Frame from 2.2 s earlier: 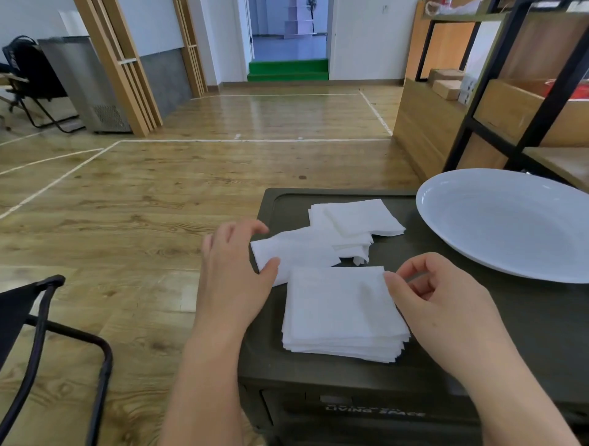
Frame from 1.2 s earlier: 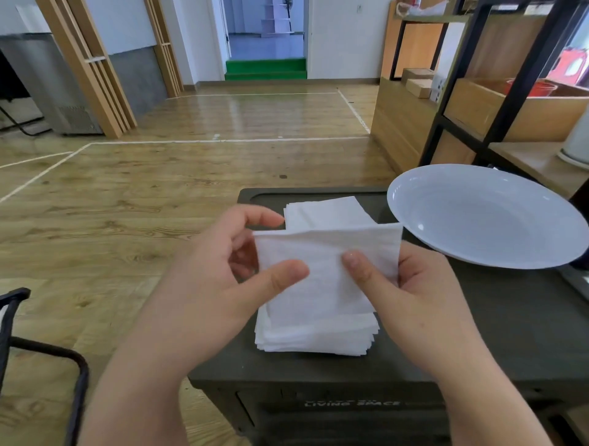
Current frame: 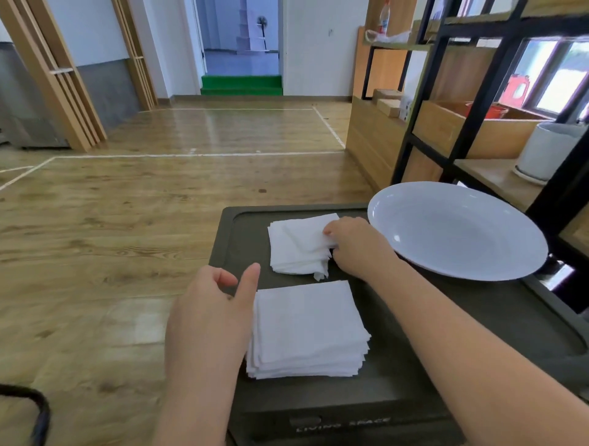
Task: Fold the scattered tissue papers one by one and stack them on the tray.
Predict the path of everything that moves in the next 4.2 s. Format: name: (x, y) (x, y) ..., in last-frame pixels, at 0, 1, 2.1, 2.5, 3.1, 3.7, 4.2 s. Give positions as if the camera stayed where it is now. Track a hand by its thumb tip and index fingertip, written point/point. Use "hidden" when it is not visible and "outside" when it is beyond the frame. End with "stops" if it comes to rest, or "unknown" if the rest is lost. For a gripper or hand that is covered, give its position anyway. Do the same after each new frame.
white tissue: (313, 232) (297, 292) (306, 312) (302, 314) (295, 313) (295, 313) hidden
white tissue: hidden (297, 241) (297, 241) (297, 241) (296, 239) (311, 196) (293, 313)
left hand: (250, 257)/(233, 284) (275, 273)/(286, 277) (260, 278)/(253, 340) (253, 279)/(246, 340) (228, 257)/(229, 301) (240, 249)/(243, 264) (252, 254)/(269, 278)
right hand: (334, 243)/(323, 225) (360, 261)/(339, 254) (338, 296)/(365, 342) (341, 295)/(367, 340) (323, 242)/(335, 249) (345, 193)/(340, 189) (329, 269)/(312, 280)

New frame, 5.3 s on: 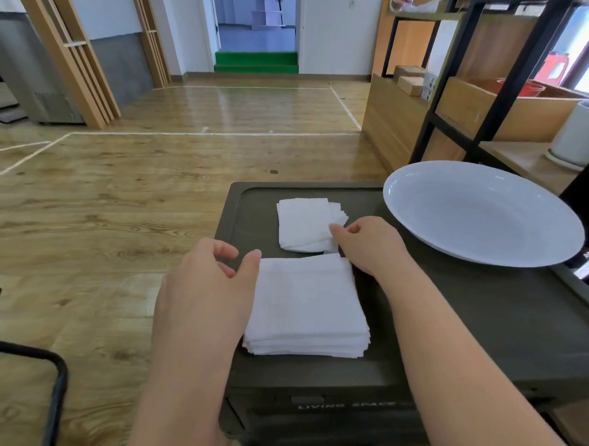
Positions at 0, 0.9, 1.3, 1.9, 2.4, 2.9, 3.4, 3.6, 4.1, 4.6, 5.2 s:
white tissue: (306, 223) (308, 228) (303, 251) (301, 291) (304, 293) (301, 294) (301, 293) (309, 288) (312, 291) hidden hidden
white tissue: hidden hidden hidden (319, 227) (319, 227) (319, 227) (349, 205) (340, 232) (348, 221) (306, 258) (308, 285)
left hand: (253, 243)/(236, 251) (288, 218)/(266, 185) (270, 222)/(287, 234) (256, 262)/(244, 295) (264, 274)/(248, 295) (259, 264)/(244, 292) (246, 251)/(236, 298) (258, 251)/(246, 242) (264, 212)/(260, 199) (273, 226)/(292, 236) (265, 255)/(264, 277)
right hand: (334, 226)/(351, 251) (365, 208)/(372, 207) (337, 241)/(349, 213) (329, 278)/(341, 254) (345, 250)/(355, 241) (320, 235)/(315, 232) (372, 200)/(363, 198) (358, 234)/(347, 232) (380, 224)/(361, 216) (363, 222)/(333, 251) (333, 273)/(348, 261)

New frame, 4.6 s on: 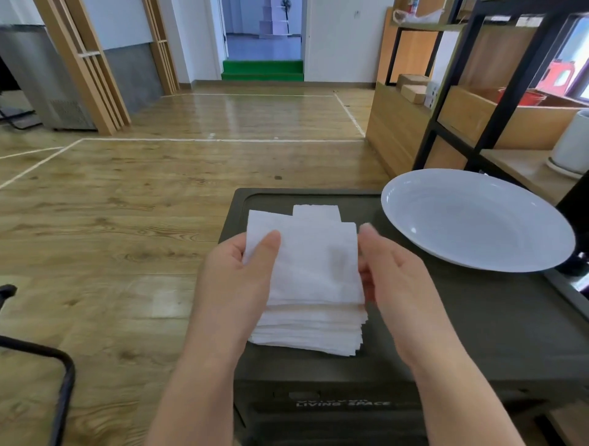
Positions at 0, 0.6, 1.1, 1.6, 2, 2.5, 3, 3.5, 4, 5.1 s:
white tissue: (306, 260) (308, 287) (307, 290) (307, 290) (307, 290) hidden hidden hidden hidden hidden
white tissue: (317, 213) (317, 213) (317, 213) (303, 219) (317, 179) (301, 267) (306, 288) (304, 287) (304, 287) hidden
white tissue: hidden hidden hidden hidden (315, 222) (315, 222) (315, 222) (314, 208) (266, 213) (300, 289)
left hand: (275, 230)/(293, 240) (268, 258)/(267, 278) (263, 264)/(254, 269) (252, 244)/(243, 254) (264, 221)/(247, 219) (283, 243)/(293, 251) (288, 266)/(249, 258) (263, 243)/(221, 231) (294, 241)/(256, 196) (269, 277)/(251, 297)
right hand: (358, 228)/(331, 254) (332, 276)/(346, 265) (348, 232)/(355, 218) (302, 233)/(298, 236) (347, 167)/(340, 169) (352, 223)/(335, 232) (334, 230)/(346, 241) (338, 216)/(343, 218) (317, 191)/(311, 195) (326, 286)/(346, 272)

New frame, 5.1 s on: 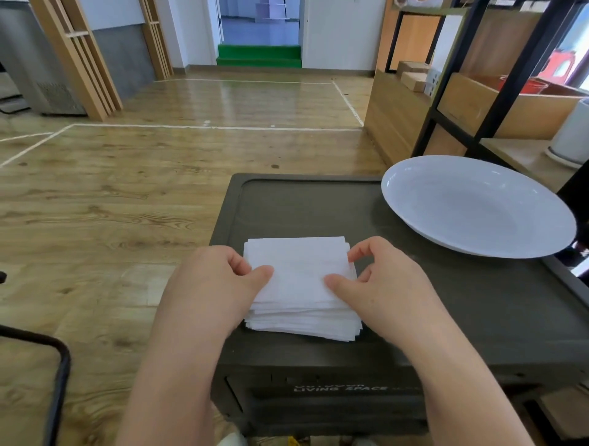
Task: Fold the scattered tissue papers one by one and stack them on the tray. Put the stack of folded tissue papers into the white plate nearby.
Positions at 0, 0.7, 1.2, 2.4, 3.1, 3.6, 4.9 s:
stack of folded white tissues: (301, 293) (315, 285) (310, 285) (326, 239) (471, 148) (483, 188) (493, 191)
white tissue: (299, 270) (318, 268) (312, 268) (333, 216) (503, 113) (506, 167) (518, 172)
left hand: (266, 262)/(248, 282) (285, 236)/(267, 257) (276, 251)/(244, 291) (294, 233)/(293, 237) (430, 154)/(425, 166) (456, 180)/(435, 195) (452, 183)/(421, 169)
right hand: (325, 271)/(345, 256) (346, 258)/(367, 293) (340, 271)/(352, 286) (354, 232)/(344, 235) (477, 156)/(476, 157) (489, 187)/(497, 192) (503, 190)/(513, 179)

